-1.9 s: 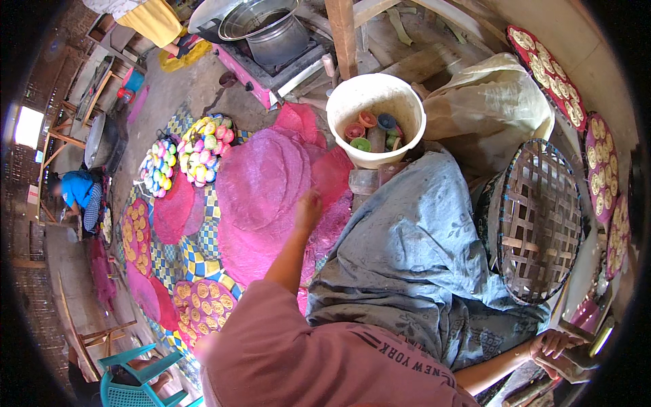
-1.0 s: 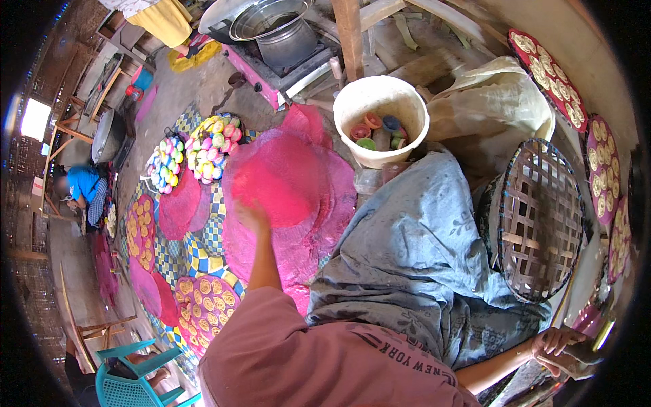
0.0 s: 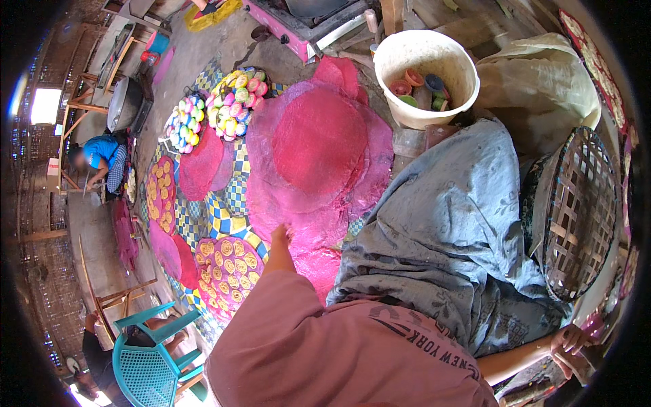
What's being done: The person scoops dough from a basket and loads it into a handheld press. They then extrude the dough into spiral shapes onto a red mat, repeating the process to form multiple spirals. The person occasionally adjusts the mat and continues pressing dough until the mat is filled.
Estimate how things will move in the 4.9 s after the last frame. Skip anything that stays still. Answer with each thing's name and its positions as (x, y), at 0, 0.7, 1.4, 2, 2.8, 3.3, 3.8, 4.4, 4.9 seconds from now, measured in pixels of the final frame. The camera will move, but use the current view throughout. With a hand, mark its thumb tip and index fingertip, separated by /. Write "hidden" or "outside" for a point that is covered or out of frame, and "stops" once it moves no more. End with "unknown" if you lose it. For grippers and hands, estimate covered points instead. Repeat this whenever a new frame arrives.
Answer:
round purple mesh mat: hidden hidden (302, 221) (242, 183) (577, 32) (622, 207) (567, 201) (586, 222) (580, 217)
left hand: (282, 221)/(286, 221) (274, 236)/(278, 236) (281, 224)/(286, 224) (216, 191)/(217, 190) unknown
right hand: (562, 369)/(592, 324) (565, 367)/(592, 322) (566, 366)/(592, 322) (569, 368)/(594, 329) (562, 370)/(590, 334) (555, 376)/(584, 345) (558, 375)/(587, 342) (563, 371)/(590, 337) (565, 370)/(592, 335)

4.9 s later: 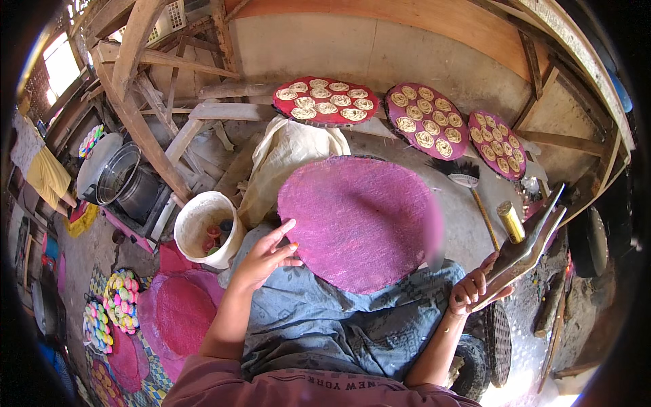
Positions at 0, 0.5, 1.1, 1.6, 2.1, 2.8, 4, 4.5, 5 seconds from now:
round purple mesh mat: (358, 224) (391, 96) (370, 213) (372, 194) (383, 155) (364, 219) stops
wooden press base with brass barrel: (521, 244) (516, 242) (519, 245) (519, 247) (524, 249) (514, 240) (315, 149) (326, 154) (332, 150)
pale wooden press plunger: (533, 257) (528, 255) (530, 258) (529, 262) (534, 263) (527, 256) (320, 130) (333, 135) (349, 137)
left hand: (296, 246)/(293, 221) (362, 163)/(420, 140) (373, 288)/(398, 278) (380, 241)/(421, 227) (345, 149)/(330, 96) (298, 205)/(291, 166) (252, 98)/(270, 99) (262, 97)/(280, 101) (305, 133)/(321, 151)
right hand: (511, 289)/(494, 248) (510, 286)/(492, 247) (511, 288)/(495, 248) (511, 289)/(495, 250) (513, 292)/(500, 252) (511, 287)/(487, 246) (348, 128)/(357, 172) (360, 139)/(372, 177) (376, 150)/(375, 178)

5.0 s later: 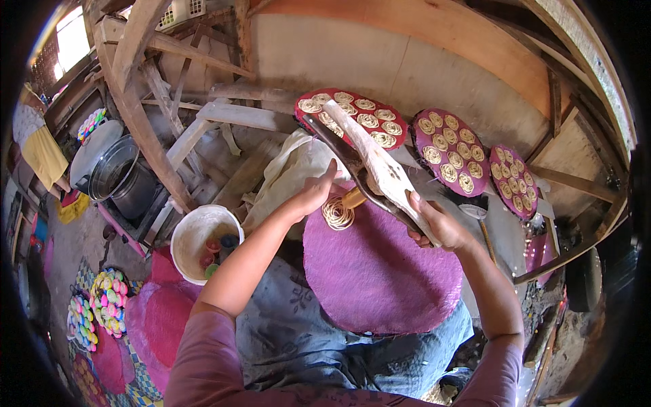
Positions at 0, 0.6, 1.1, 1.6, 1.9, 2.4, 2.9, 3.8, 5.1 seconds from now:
wooden press base with brass barrel: (364, 183) (370, 176) (381, 179) (375, 174) (378, 171) (395, 182) (405, 175) (421, 182) (424, 191)
pale wooden press plunger: (384, 171) (391, 166) (405, 162) (386, 158) (392, 154) (409, 168) (423, 166) (441, 172) (431, 175)
left hand: (334, 158)/(345, 176) (340, 180)/(339, 173) (281, 77)/(334, 61) (297, 103)/(334, 88) (296, 94)/(332, 83) (333, 104)/(361, 118) (389, 158)/(393, 185) (338, 96)/(361, 96) (347, 114)/(380, 101)
right hand: (415, 191)/(405, 218) (418, 189)/(409, 212) (442, 180)/(419, 213) (420, 166)/(417, 208) (423, 162)/(424, 203) (439, 181)/(432, 207) (450, 180)/(435, 207) (468, 189)/(447, 212) (459, 181)/(465, 214)

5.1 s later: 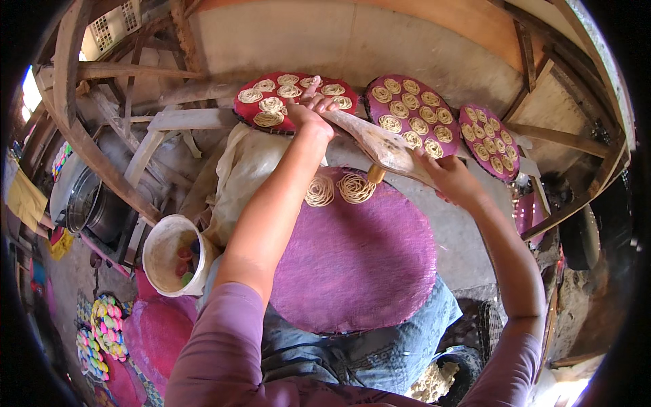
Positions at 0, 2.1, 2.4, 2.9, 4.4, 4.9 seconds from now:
wooden press base with brass barrel: (378, 166) (409, 157) (419, 173) (476, 195) (474, 210) (477, 207)
pale wooden press plunger: (384, 148) (427, 146) (440, 162) (500, 192) (495, 207) (496, 206)
left hand: (284, 97)/(318, 76) (309, 176)/(302, 149) (221, 295)/(206, 280) (240, 221)/(247, 203) (333, 183)/(346, 183) (338, 174)/(343, 172)
right hand: (417, 150)/(431, 186) (456, 161)/(445, 190) (470, 186)/(451, 219) (500, 232)/(447, 248) (493, 238)/(446, 251) (494, 237)/(448, 248)

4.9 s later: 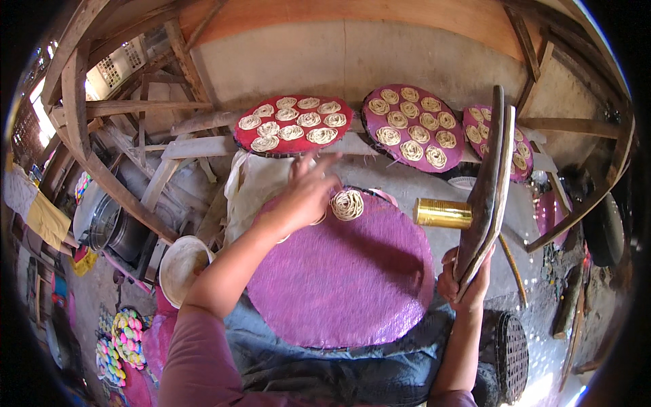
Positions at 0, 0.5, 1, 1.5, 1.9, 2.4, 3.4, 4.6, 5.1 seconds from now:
wooden press base with brass barrel: (475, 215) (242, 314) (256, 391) (248, 371) (246, 364) (252, 346) (175, 340) (255, 329) (236, 315)
pale wooden press plunger: (496, 212) (269, 306) (238, 372) (236, 359) (243, 352) (263, 376) (309, 253) (186, 292) (178, 279)
flat dough spatula: hidden hidden hidden hidden hidden hidden hidden (459, 403) outside
left hand: (329, 192)/(334, 189) (283, 336)/(290, 308) (259, 399)/(266, 400) (250, 386)/(257, 390) (257, 387)/(262, 390) (272, 377)/(276, 359) (186, 345)/(183, 293) (257, 308)/(236, 303) (242, 299)/(219, 284)
right hand: (497, 246)/(445, 261) (318, 343)/(332, 320) (292, 234)/(293, 224) (343, 194)/(332, 182) (262, 212)/(253, 186) (177, 300)/(159, 269) (412, 222)/(420, 214) outside outside/(442, 406)

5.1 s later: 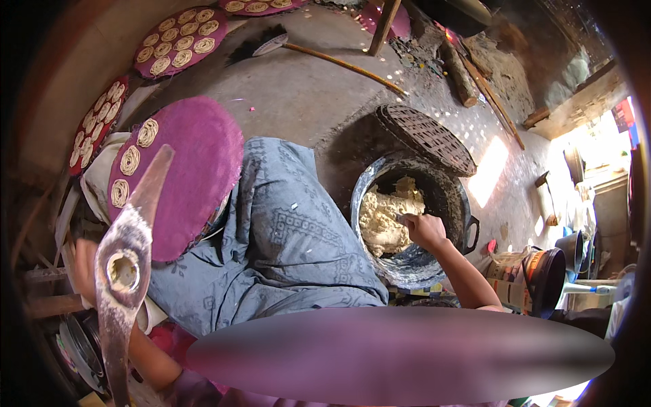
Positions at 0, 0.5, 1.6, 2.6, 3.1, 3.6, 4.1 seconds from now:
wooden press base with brass barrel: (123, 270) (142, 250) (95, 243) (79, 250) (64, 342) (111, 295) (169, 286)
pale wooden press plunger: (75, 275) hidden (95, 320) (114, 322) (127, 324) (180, 208) (122, 278)
flat dough spatula: (403, 219) (353, 199) (85, 213) (191, 192) (260, 204) (326, 215) (378, 222)
scoop of pale dough: (384, 212) (287, 187) (95, 240) (80, 248) (94, 272) (111, 295) hidden
left hand: (112, 252)/(97, 257) (122, 238)/(115, 246) (95, 241)/(83, 246) (85, 253)/(73, 252) (66, 340)/(73, 337) (117, 277)/(105, 263) (195, 282)/(173, 248)
right hand: (411, 223)/(403, 219) (392, 215)/(382, 217) (127, 179)/(91, 183) (237, 194)/(234, 194) (388, 186)/(397, 179) (177, 168)/(176, 220) (144, 306)/(123, 245)

